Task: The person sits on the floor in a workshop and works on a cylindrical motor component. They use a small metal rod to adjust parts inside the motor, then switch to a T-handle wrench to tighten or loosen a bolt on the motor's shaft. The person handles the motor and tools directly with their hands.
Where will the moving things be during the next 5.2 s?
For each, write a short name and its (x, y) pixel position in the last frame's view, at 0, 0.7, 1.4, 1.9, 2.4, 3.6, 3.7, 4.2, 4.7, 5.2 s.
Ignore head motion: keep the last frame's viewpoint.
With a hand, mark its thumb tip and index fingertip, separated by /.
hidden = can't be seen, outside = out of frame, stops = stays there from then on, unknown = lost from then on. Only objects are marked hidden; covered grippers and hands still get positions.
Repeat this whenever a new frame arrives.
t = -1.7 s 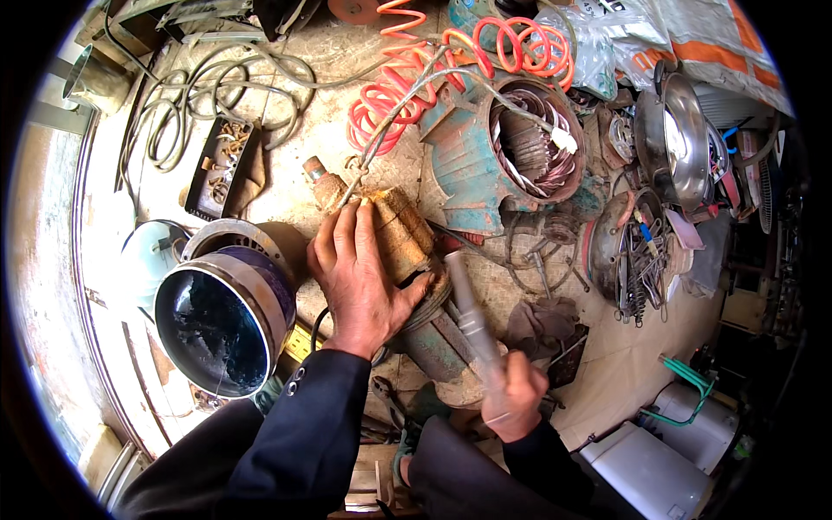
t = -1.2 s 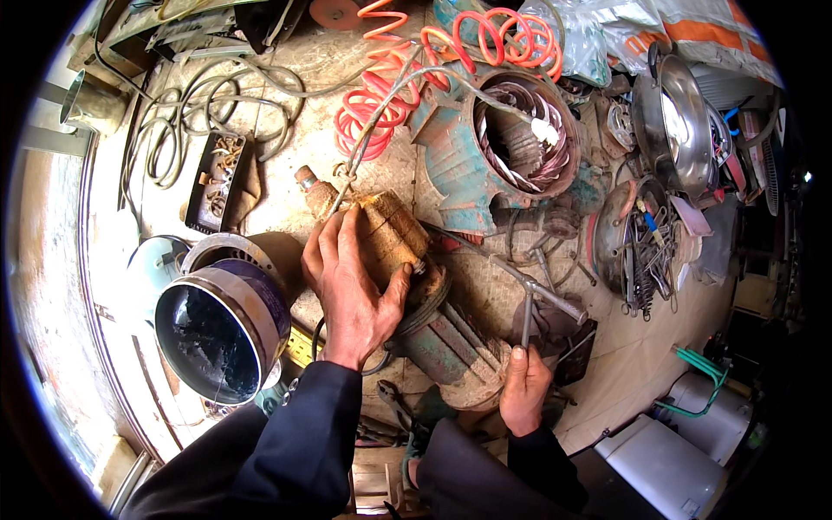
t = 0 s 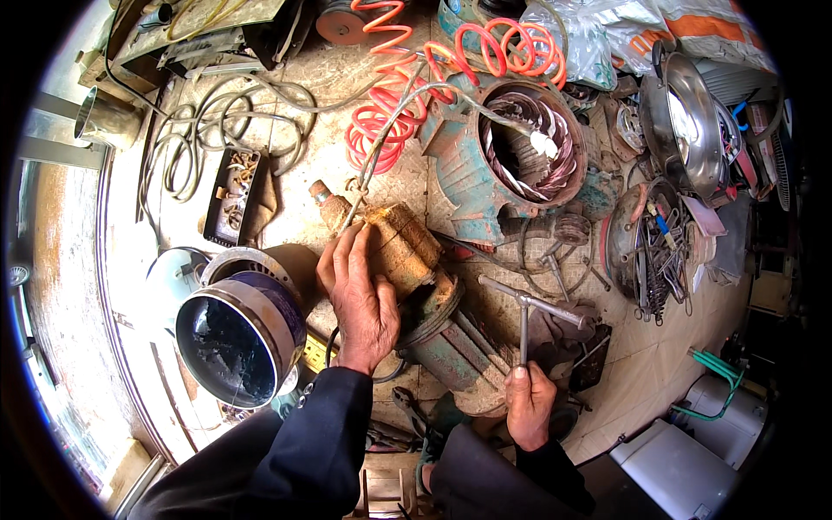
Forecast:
metal T-handle socket wrench: (524, 328) (669, 350) (625, 412) (514, 354) (473, 334) (464, 332) (466, 332) (476, 344) (475, 340) (488, 345)
left hand: (373, 286)/(366, 227) (385, 249)/(358, 221) (384, 245)/(361, 217) (416, 261)/(365, 215) (405, 257)/(361, 217) (404, 257)/(361, 216) (411, 261)/(360, 215) (410, 259)/(358, 216) (410, 259)/(345, 217) (408, 264)/(333, 232)
right hand: (520, 368)/(510, 385) (622, 387)/(661, 354) (618, 416)/(606, 408) (565, 413)/(559, 417) (541, 394)/(537, 405) (525, 384)/(521, 400) (527, 386)/(524, 406) (526, 378)/(518, 394) (529, 373)/(523, 396) (544, 383)/(538, 402)

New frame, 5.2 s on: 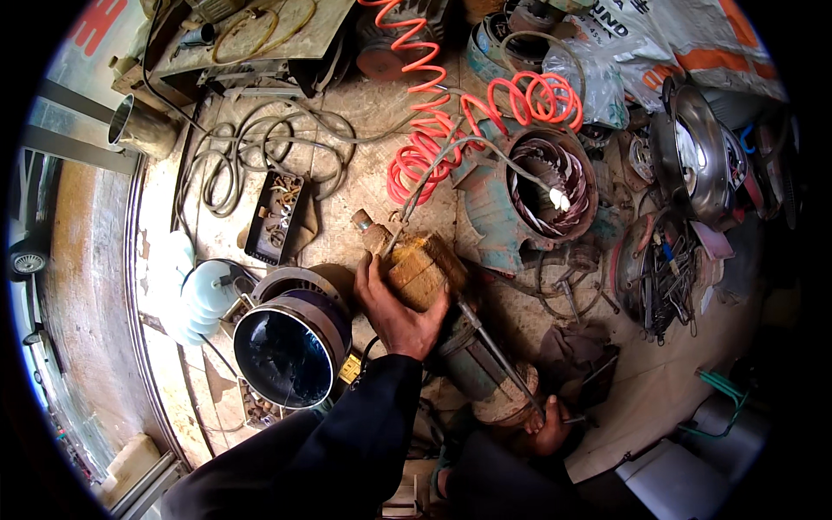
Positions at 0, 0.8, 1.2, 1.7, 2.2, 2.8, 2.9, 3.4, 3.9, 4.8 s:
left hand: (439, 286)/(374, 256) (435, 289)/(388, 268) (398, 289)/(379, 262) stops
right hand: (554, 397)/(547, 414) (548, 397)/(544, 405) (547, 395)/(545, 407) (572, 399)/(555, 406) (560, 398)/(555, 409) (550, 397)/(553, 399) (550, 396)/(552, 398) (567, 398)/(561, 410) (574, 398)/(559, 410) (567, 388)/(556, 406)

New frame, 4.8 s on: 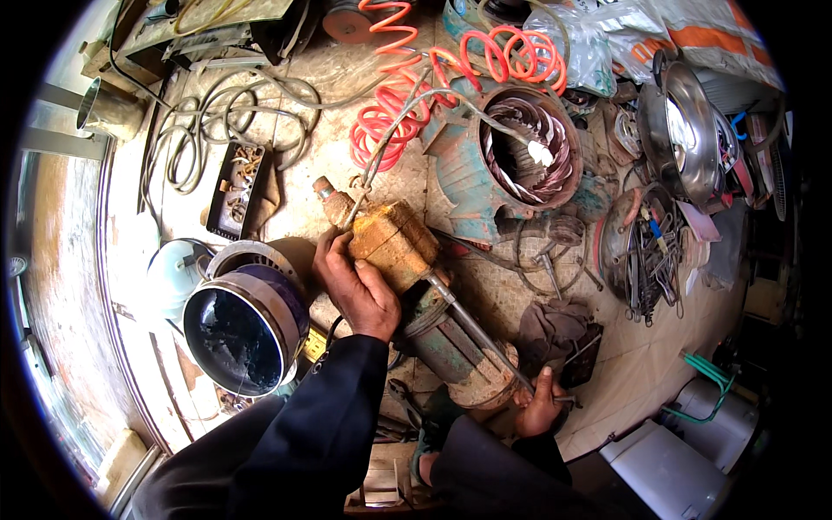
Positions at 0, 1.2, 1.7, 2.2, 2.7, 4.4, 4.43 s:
metal T-handle socket wrench: (486, 338) (485, 336) (481, 336) (515, 340) (514, 355) hidden hidden
left hand: (358, 261)/(345, 235) (361, 263)/(346, 236) (354, 264)/(332, 233) (351, 263)/(342, 241) (348, 262)/(338, 238) (423, 392)/(414, 378) (413, 396)/(403, 381)
right hand: (549, 369)/(538, 388) (539, 364)/(535, 385) (542, 372)/(535, 392) (553, 383)/(540, 397) (542, 393)/(533, 401) (503, 381)/(518, 364) (509, 379)/(523, 363)

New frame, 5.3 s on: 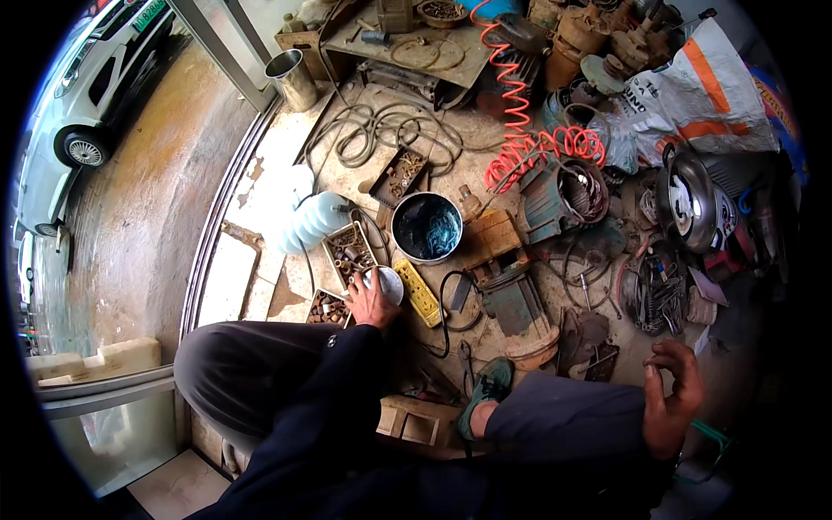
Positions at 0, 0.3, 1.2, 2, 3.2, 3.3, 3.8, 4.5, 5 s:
blue and white grease tub: (426, 227) (426, 227) (426, 227) (426, 227) (421, 243) (421, 244) (423, 247) (453, 45) (425, 25)
round white printed tub lid: (386, 286) (428, 325) (455, 244) (423, 221) (422, 233) (423, 235) (419, 236) (450, 24) (425, 16)
left hand: (400, 311)/(376, 267) (427, 329)/(413, 302) (449, 331)/(435, 308) (468, 341)/(466, 332) (441, 294)/(399, 247) (437, 285)/(397, 241) (417, 279)/(399, 246) (398, 258)/(391, 248) (425, 288)/(427, 286)
right hand: (654, 376)/(666, 348) (574, 369)/(593, 327) (448, 279)/(475, 202) (424, 255)/(421, 186) (433, 269)/(409, 201) (434, 271)/(410, 203) (422, 272)/(407, 205) (454, 61)/(464, 29) (567, 284)/(573, 275)

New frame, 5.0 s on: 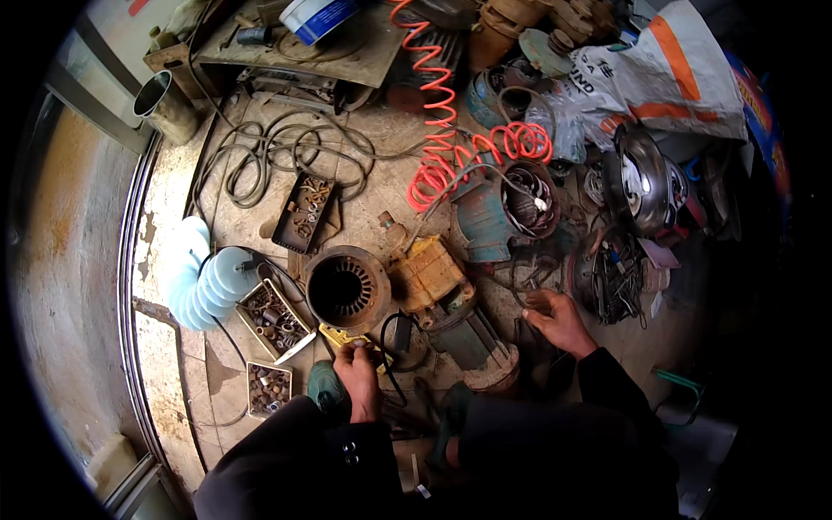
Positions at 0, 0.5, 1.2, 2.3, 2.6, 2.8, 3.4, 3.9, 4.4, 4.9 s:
rusty yellow and green pump motor with cord: (445, 307) (465, 307) (441, 306) (463, 303) (459, 293) (445, 283) (504, 318) (525, 326) (579, 392) (572, 360)
wooden-handled hammer: hidden hidden hidden (542, 385) (542, 385) (542, 385) (533, 382) (555, 393) (543, 424) (591, 447)
left hand: (364, 344)/(366, 340) (391, 243)/(388, 233) (384, 230)/(380, 229) (578, 301)/(547, 276) (564, 293)/(543, 268) (536, 274)/(525, 255) (574, 315)/(567, 296) (567, 309)/(559, 286) (599, 371)/(595, 353) (611, 339)/(611, 307)
right hand: (525, 313)/(529, 298) (507, 357)/(520, 347) (502, 367)/(512, 373) (485, 391)/(483, 388) (495, 438)/(496, 437) (526, 408)/(532, 404) (512, 395)/(520, 388) (539, 416)/(546, 411) (509, 436)/(502, 436) (549, 461)/(553, 449)

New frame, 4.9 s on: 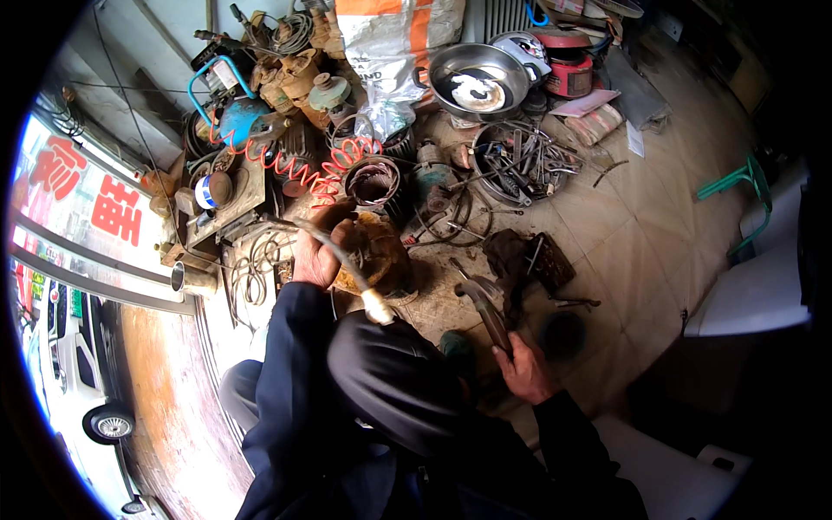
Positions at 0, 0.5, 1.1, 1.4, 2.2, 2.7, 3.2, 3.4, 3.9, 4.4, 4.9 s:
rusty yellow and green pump motor with cord: (369, 253) (365, 259) (368, 254) (363, 254) (362, 253) (359, 255) (347, 258) (353, 264) (352, 256) (356, 260) (336, 250)
wooden-handled hammer: (489, 312) (412, 267) (410, 249) (394, 218) (364, 198) (411, 265) (357, 299) (372, 302) (336, 287) (433, 261) (403, 199)
left hand: (347, 225)/(351, 208) (350, 226)/(355, 200) (354, 230)/(351, 195) (349, 234)/(344, 196) (351, 245)/(313, 196) (359, 227)/(366, 210) (380, 220)/(386, 221) (387, 221)/(392, 221) (389, 228)/(397, 228) (369, 228)/(377, 206) (377, 243)/(376, 228)
right hand: (495, 351)/(504, 339) (445, 314)/(459, 305) (443, 287)/(461, 282) (424, 252)/(437, 247) (399, 238)/(409, 229) (449, 312)/(465, 305) (424, 331)/(438, 321) (428, 327)/(440, 318) (392, 315)/(400, 302) (468, 311)/(485, 304) (444, 240)/(464, 236)

